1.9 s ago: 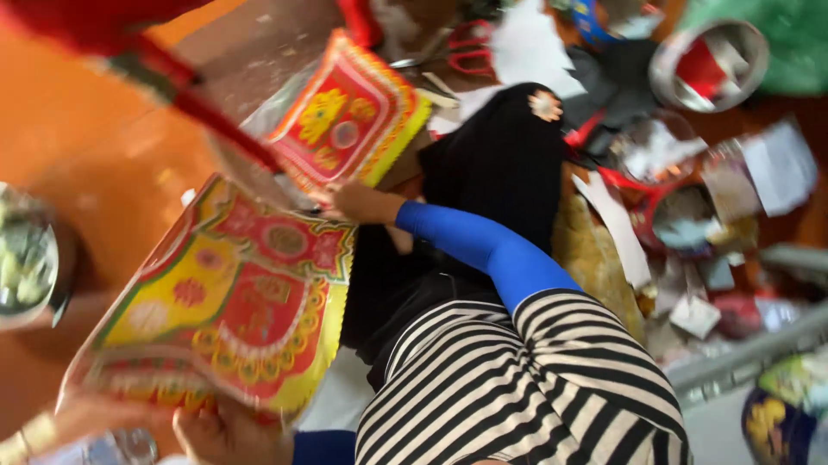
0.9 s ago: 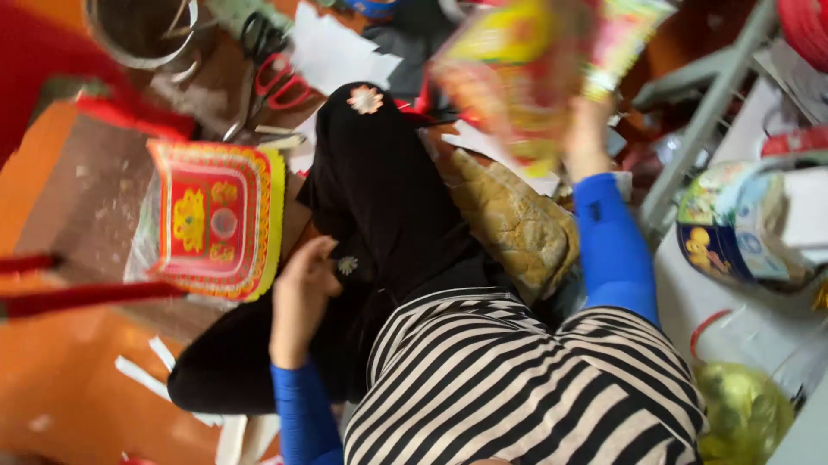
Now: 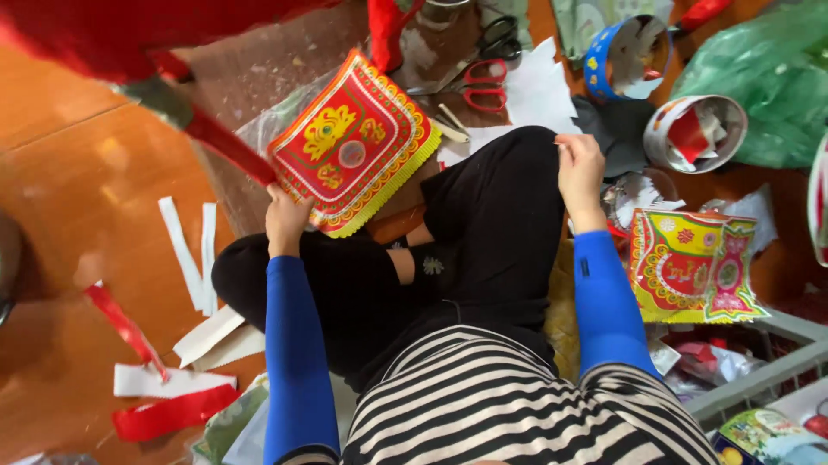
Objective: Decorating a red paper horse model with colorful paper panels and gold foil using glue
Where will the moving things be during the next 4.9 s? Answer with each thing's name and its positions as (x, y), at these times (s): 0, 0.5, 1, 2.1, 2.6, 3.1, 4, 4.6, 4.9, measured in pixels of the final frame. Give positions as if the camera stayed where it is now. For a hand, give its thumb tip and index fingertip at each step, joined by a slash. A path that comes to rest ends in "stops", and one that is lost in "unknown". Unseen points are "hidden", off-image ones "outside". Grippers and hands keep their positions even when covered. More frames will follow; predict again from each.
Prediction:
red fringed paper saddle panel: (349, 142) (355, 152) (341, 166) (371, 178) (364, 170) (359, 163) stops
stack of red fringed paper panels: (352, 147) (357, 157) (343, 171) (371, 183) (362, 174) hidden hidden hidden hidden
thin wooden glue stick: hidden hidden (459, 83) (438, 77) (442, 38) (460, 59) outside (237, 62) (378, 143)
red-handled scissors: (471, 85) (495, 88) (519, 115) (529, 102) stops
black-handled scissors: (495, 41) (495, 41) (534, 82) (535, 67) stops
left hand: (313, 197)/(271, 184) (318, 201)/(293, 183) (294, 210)/(280, 194) (324, 201)/(290, 180) (315, 201)/(287, 178) (288, 188)/(284, 201) (271, 169)/(245, 160) (272, 178)/(257, 187) (334, 203)/(315, 169)
right hand: (558, 144)/(556, 136) (447, 110)/(439, 86) (461, 107)/(458, 85) (437, 100)/(438, 94) (443, 55)/(447, 43) (465, 49)/(451, 44) (160, 98)/(133, 78) (252, 113)/(223, 94) (411, 147)/(399, 140)

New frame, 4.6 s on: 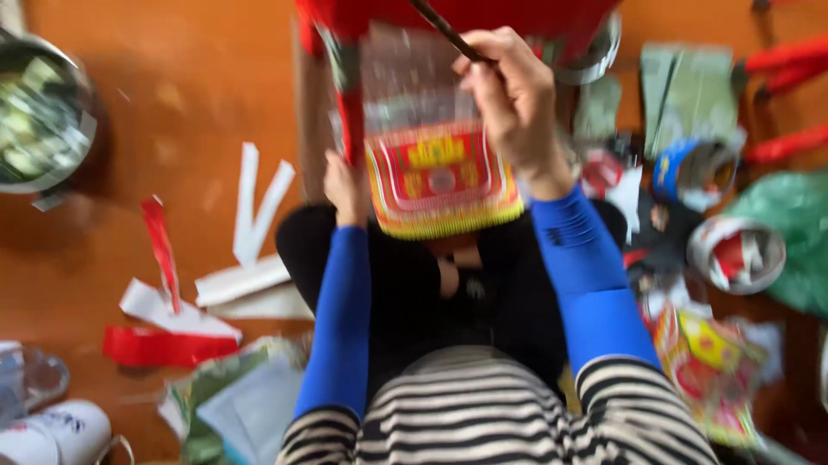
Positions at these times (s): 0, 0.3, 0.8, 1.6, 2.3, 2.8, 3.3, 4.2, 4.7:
thin wooden glue stick: (446, 31) (467, 154) (476, 155) (472, 139) (461, 141) hidden hidden (598, 46) (598, 46)
black-handled scissors: (622, 135) (622, 135) (622, 135) (622, 135) (622, 135) (622, 135) (622, 135) (633, 112) (617, 109)
left hand: (360, 154)/(344, 157) (404, 195)/(399, 159) (401, 201)/(401, 155) (393, 195)/(401, 156) (392, 193)/(400, 156) (391, 188)/(399, 154) (399, 192)/(398, 158) (402, 175)/(402, 154) (403, 177)/(399, 156)
right hand: (475, 67)/(461, 44) (503, 164)/(493, 156) (506, 155)/(500, 155) (512, 147)/(505, 146) (489, 144)/(485, 146) (593, 142)/(594, 149) (568, 50)/(557, 31) (581, 124)/(575, 116) (555, 101)/(554, 98)

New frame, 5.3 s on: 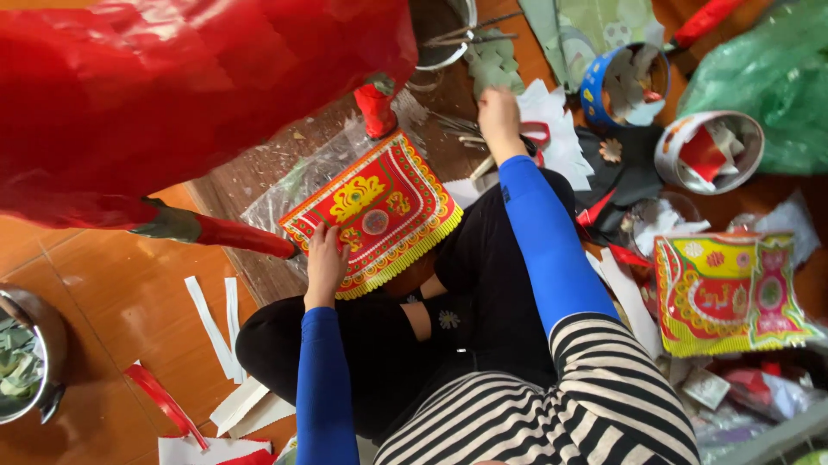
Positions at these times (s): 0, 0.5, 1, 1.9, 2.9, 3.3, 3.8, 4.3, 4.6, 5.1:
grey-green scalloped paper cutout: hidden hidden (513, 62) (488, 132) (372, 260) (360, 252) (365, 255) (357, 243) stops
black-handled scissors: (481, 129) (440, 202) stops
left hand: (349, 246)/(337, 226) (350, 247)/(339, 227) (346, 234)/(337, 218) (345, 234)/(339, 220) (350, 241)/(346, 231) (328, 245)/(330, 236) (362, 248)/(352, 224) (358, 234)/(344, 211) (345, 218)/(324, 194) (312, 271)/(308, 261)
right hand: (477, 101)/(481, 100) (479, 98)/(506, 70) (507, 84)/(505, 79) (493, 135)/(494, 121) (374, 281)/(371, 261) (369, 265)/(369, 256) (371, 267)/(377, 253) (372, 294)/(357, 273) (384, 292)/(360, 262) (362, 282)/(368, 279)

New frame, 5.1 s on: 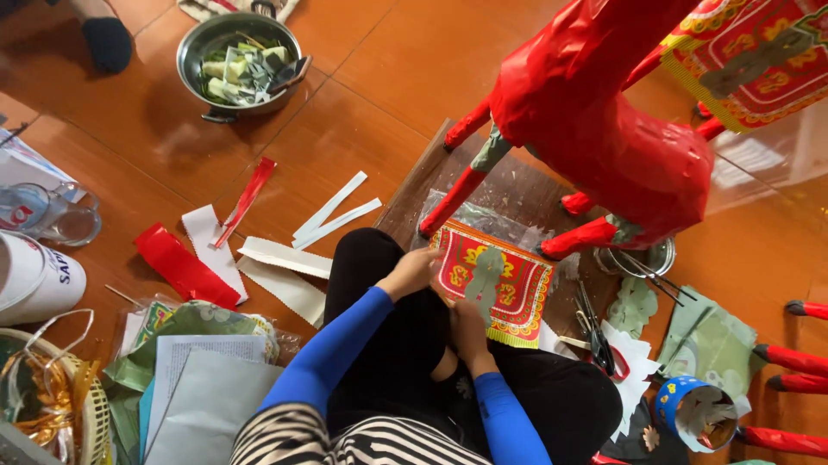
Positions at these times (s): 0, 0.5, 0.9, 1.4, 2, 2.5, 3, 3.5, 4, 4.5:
red fringed paper saddle panel: (493, 283) (483, 276) (484, 269) (499, 264) (481, 324) (572, 237) (584, 214) (583, 196) (570, 190) (569, 196)
grey-green scalloped paper cutout: (484, 280) (488, 263) (490, 255) (503, 272) (453, 332) (527, 236) (542, 224) (552, 200) (542, 211) (543, 217)
left hand: (445, 265)/(448, 257) (452, 250)/(454, 248) (453, 250)/(453, 248) (448, 227)/(441, 224) (456, 267)/(453, 269) (508, 154)/(495, 164) (521, 133)/(510, 137) (522, 126)/(505, 130) (653, 180)/(679, 145) (657, 167)/(657, 132)
right hand: (449, 308)/(453, 311) (463, 296)/(474, 306) (471, 288)/(482, 295) (482, 299)/(483, 295) (487, 291)/(506, 258) (648, 258)/(649, 261) (684, 232)/(672, 243) (666, 229)/(663, 242) (662, 227)/(661, 241) (702, 225)/(734, 217)

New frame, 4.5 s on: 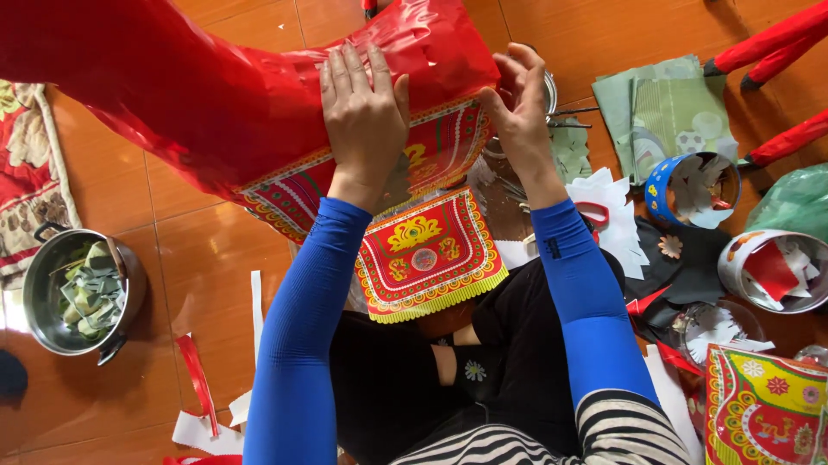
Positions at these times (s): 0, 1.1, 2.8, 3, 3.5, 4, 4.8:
red fringed paper saddle panel: (375, 168) (362, 144) stops
grey-green scalloped paper cutout: (396, 183) (347, 153) stops
narrow white paper strip: (284, 302) (284, 302) (284, 302) (284, 302) (270, 310) (271, 320) (246, 276)
left hand: (404, 74)/(368, 45) (227, 142)/(110, 125) (186, 267)/(160, 262) (202, 348)/(199, 344) (263, 280)/(262, 271) (272, 256)/(262, 260) (245, 263)/(216, 247)
right hand: (481, 94)/(508, 46) (414, 154)/(402, 127) (489, 243)/(485, 231) (485, 230)/(489, 229) (473, 232)/(475, 229) (474, 230)/(476, 231) (470, 238)/(472, 234)

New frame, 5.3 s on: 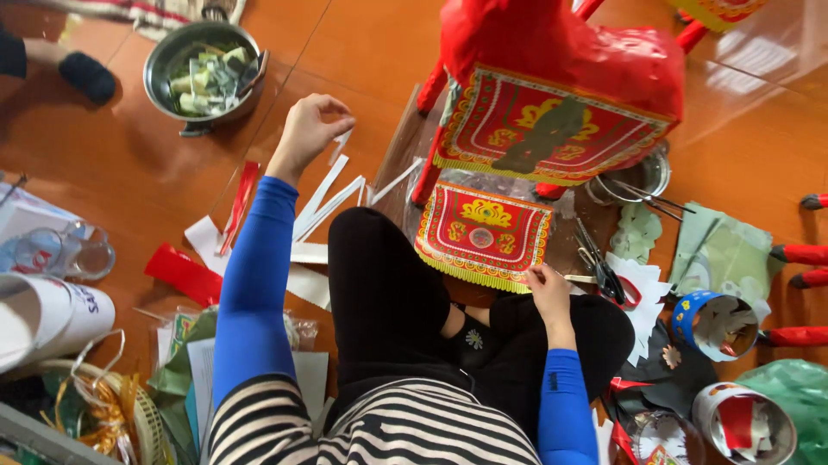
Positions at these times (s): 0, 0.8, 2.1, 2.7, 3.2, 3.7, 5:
narrow white paper strip: (342, 142) (475, 178) (506, 97) (505, 66) (478, 50) hidden hidden
left hand: (354, 126)/(348, 115) (478, 161)/(472, 144) (520, 38)/(504, 31) outside (460, 39)/(469, 6) (449, 290)/(453, 290) (499, 424)/(512, 430)
right hand: (525, 274)/(527, 270) (481, 157)/(483, 144) (543, 3)/(565, 20) outside (628, 60)/(644, 40) (584, 382)/(585, 383) (524, 422)/(532, 422)

